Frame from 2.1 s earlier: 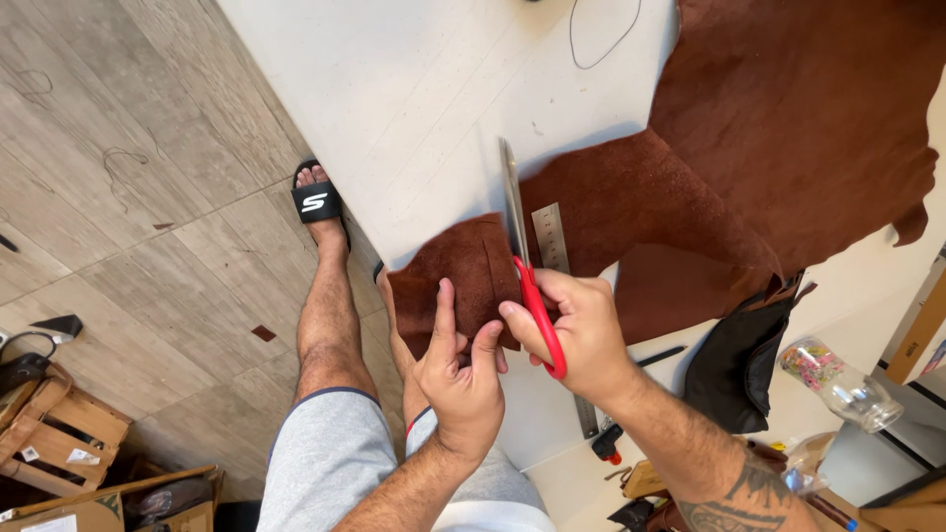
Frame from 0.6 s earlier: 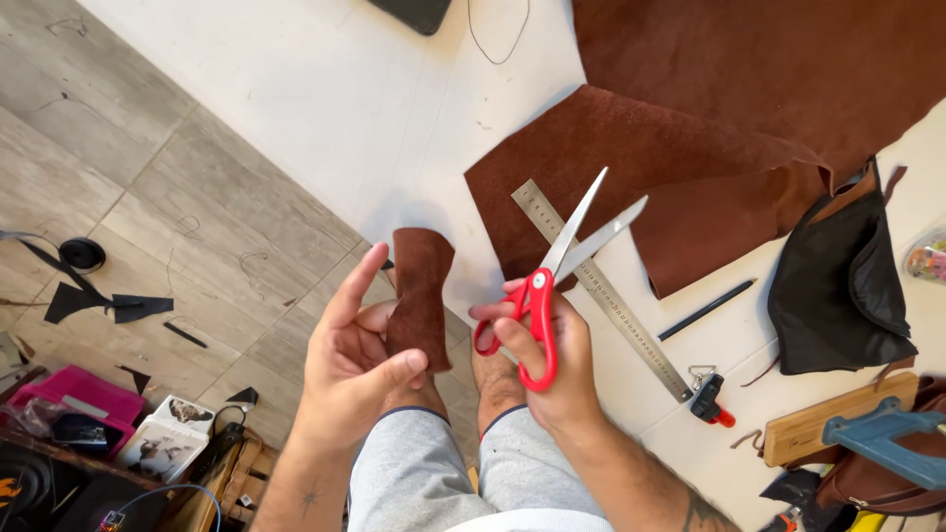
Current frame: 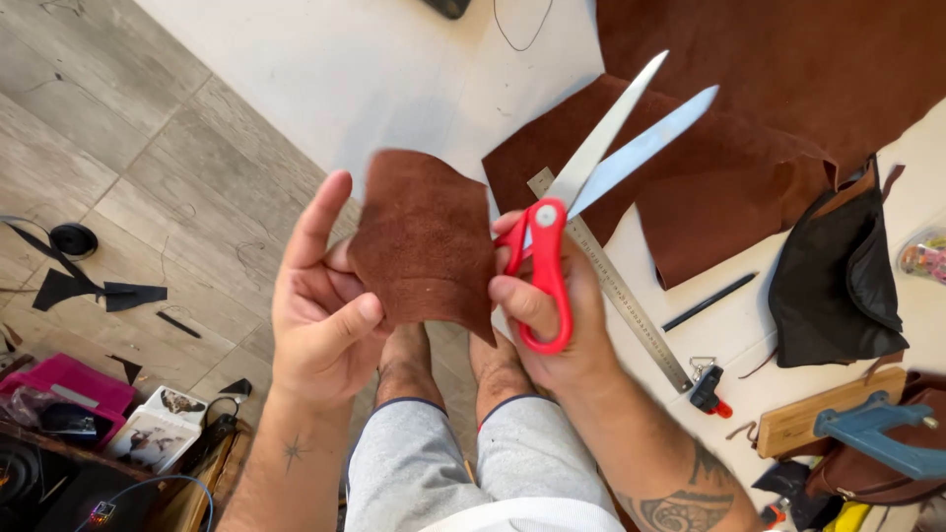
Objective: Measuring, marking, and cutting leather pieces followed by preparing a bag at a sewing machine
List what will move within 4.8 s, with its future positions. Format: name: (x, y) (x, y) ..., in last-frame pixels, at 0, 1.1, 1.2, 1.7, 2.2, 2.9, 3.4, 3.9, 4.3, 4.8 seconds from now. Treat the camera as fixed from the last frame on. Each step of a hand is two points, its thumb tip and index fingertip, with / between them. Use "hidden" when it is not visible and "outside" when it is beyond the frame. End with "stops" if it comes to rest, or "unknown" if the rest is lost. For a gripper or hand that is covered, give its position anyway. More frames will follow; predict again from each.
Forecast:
red-handled scissors: (548, 219) (550, 357) (541, 355) (541, 331) (540, 333) (540, 333) (540, 343) stops
angular brown leather piece: (424, 244) (490, 219) (498, 225) (502, 227) stops
left hand: (378, 302)/(339, 180) (533, 276)/(525, 317) (537, 281)/(522, 318) (541, 282)/(536, 318) (547, 287)/(535, 319) (547, 286)/(540, 323) (547, 289)/(543, 323) (547, 290)/(535, 330) (544, 290)/(532, 332) (542, 292)/(527, 333)
right hand: (495, 286)/(497, 231) (528, 395)/(527, 374) (525, 392)/(520, 378) (522, 361)/(521, 367) (521, 367)/(521, 367) (523, 367)/(524, 370) (524, 371)/(524, 376) (522, 378)/(523, 381) stops

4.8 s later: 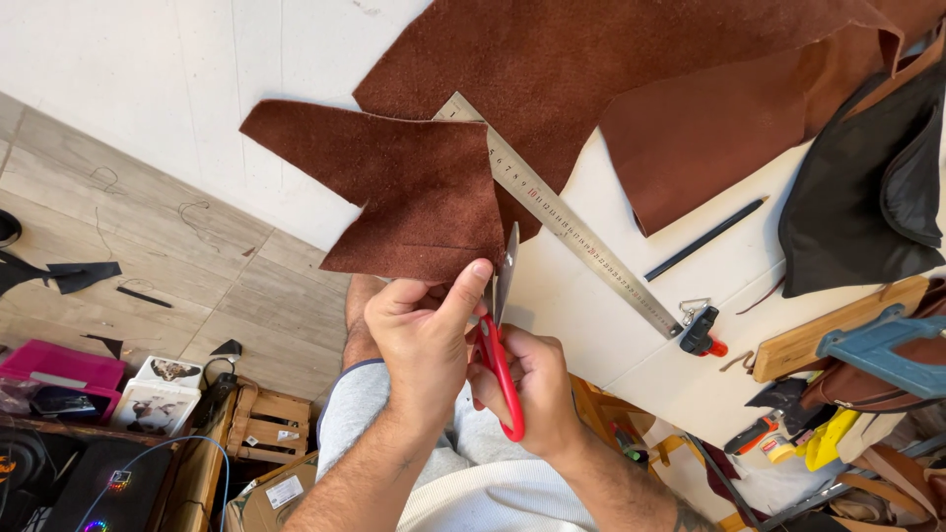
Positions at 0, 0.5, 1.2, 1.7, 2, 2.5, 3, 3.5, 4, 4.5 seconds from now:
red-handled scissors: (491, 325) (495, 317) (493, 326) (480, 377) (493, 415) (505, 401) (487, 359) (486, 352) (488, 353) (492, 359)
angular brown leather piece: (418, 189) (422, 195) (423, 196) (442, 200) (425, 216) (423, 219) (426, 219) stops
left hand: (482, 261)/(464, 319) (487, 269)/(468, 327) (482, 271)/(447, 330) (432, 267)/(421, 242) (426, 301)/(330, 248) (417, 307)/(325, 253) (424, 310)/(324, 249) (422, 309)/(327, 247) (425, 309)/(330, 245) (427, 309)/(334, 242)
right hand: (469, 367)/(472, 367) (471, 352)/(479, 358) (466, 359)/(470, 370) (451, 418)/(447, 404) (483, 459)/(480, 444) (505, 446)/(500, 432) (487, 404)/(483, 387) (483, 395)/(485, 382) (485, 396)/(490, 385) (492, 399)/(501, 396)

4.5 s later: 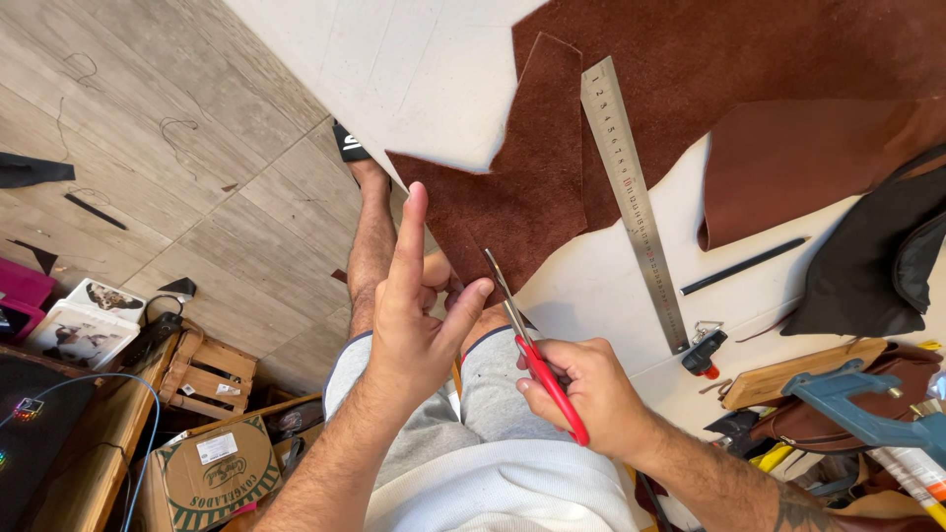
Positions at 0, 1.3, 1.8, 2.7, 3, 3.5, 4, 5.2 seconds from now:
red-handled scissors: (526, 344) (523, 333) (521, 340) (518, 328) (517, 329) (516, 333) (516, 326) (514, 316)
angular brown leather piece: (519, 186) (519, 196) (517, 198) (518, 200) (518, 199) (513, 200) (515, 204) (520, 208)
left hand: (486, 281)/(412, 191) (479, 279)/(399, 189) (476, 280)/(404, 190) (471, 274)/(389, 187) (470, 273)/(394, 183) (460, 261)/(358, 175) (466, 267)/(371, 182) (474, 273)/(381, 185)
right hand: (521, 384)/(530, 382) (513, 374)/(520, 363) (513, 379)/(520, 373) (505, 366)/(511, 356) (506, 369)/(512, 359) (506, 375)/(520, 375) (500, 366)/(510, 354) (503, 357)/(524, 357)

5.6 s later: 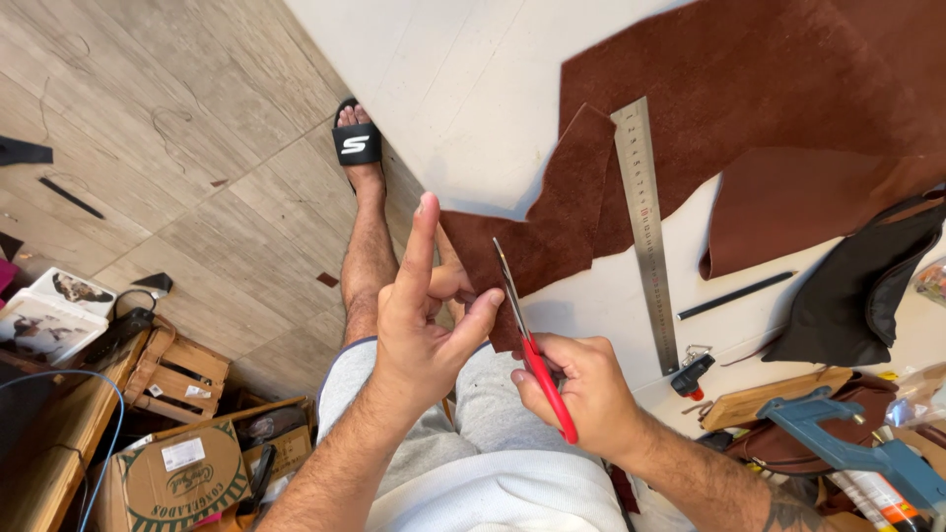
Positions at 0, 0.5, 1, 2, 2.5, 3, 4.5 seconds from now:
red-handled scissors: (528, 340) (524, 329) (536, 331) (603, 351) (597, 347) (594, 351) (799, 168)
angular brown leather piece: (548, 231) (552, 232) (564, 226) (597, 271) (573, 267) (533, 266) (526, 226)
small brown leather strip: hidden hidden hidden (580, 364) (556, 363) (549, 367) hidden
left hand: (498, 290)/(421, 201) (492, 283)/(405, 201) (515, 300)/(460, 217) (621, 348)/(612, 369) (603, 342)/(580, 373) (583, 354)/(562, 379) unknown
right hand: (517, 375)/(531, 378) (513, 373)/(508, 350) (519, 370)/(522, 360) (620, 412)/(627, 383) (605, 394)/(609, 368) (596, 399)/(605, 362) outside

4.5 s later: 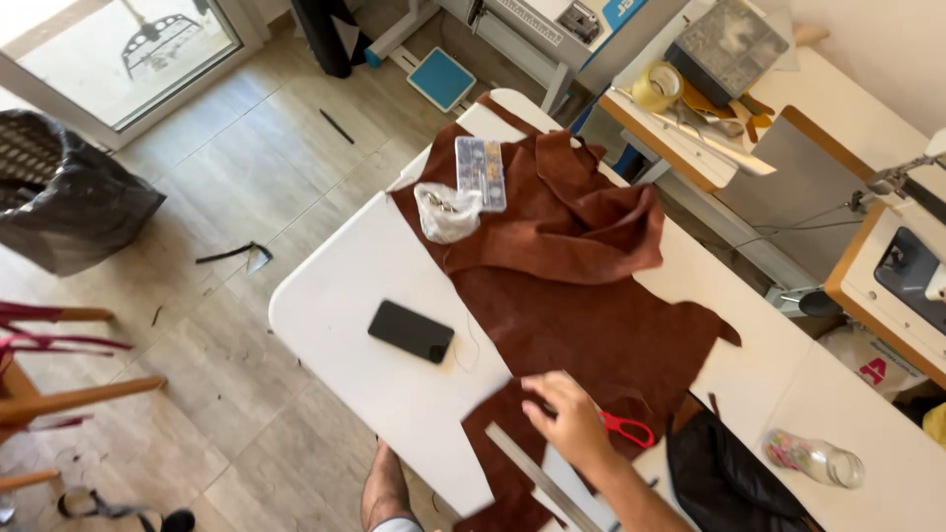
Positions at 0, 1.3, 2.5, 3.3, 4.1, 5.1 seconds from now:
small brown leather strip: hidden (433, 304) (609, 517) (577, 499) (578, 477) (568, 480)
small metal ring: hidden (472, 278) outside (598, 516) (599, 483) (591, 482)
right hand: (526, 402)/(523, 386) (475, 268)/(471, 271) outside (576, 519)/(591, 520) (589, 485)/(600, 483) (592, 464)/(606, 491)

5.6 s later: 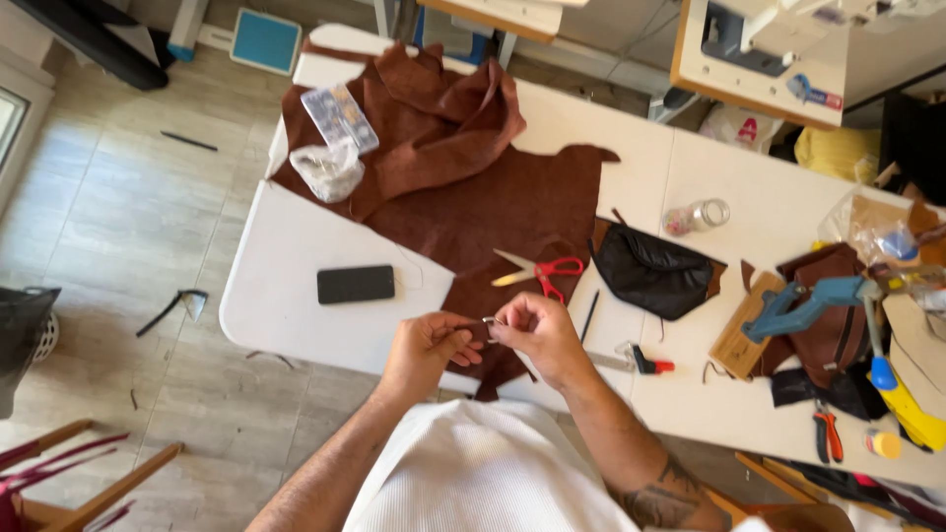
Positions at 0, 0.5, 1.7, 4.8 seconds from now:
small brown leather strip: (477, 331) (439, 478) outside hidden
black leather bag: (653, 272) (653, 272) hidden (542, 306)
left hand: (465, 337)/(472, 330) (426, 486)/(437, 479) outside (349, 493)/(356, 464)
right hand: (486, 333)/(510, 331) (443, 474)/(450, 473) outside (530, 349)/(567, 320)

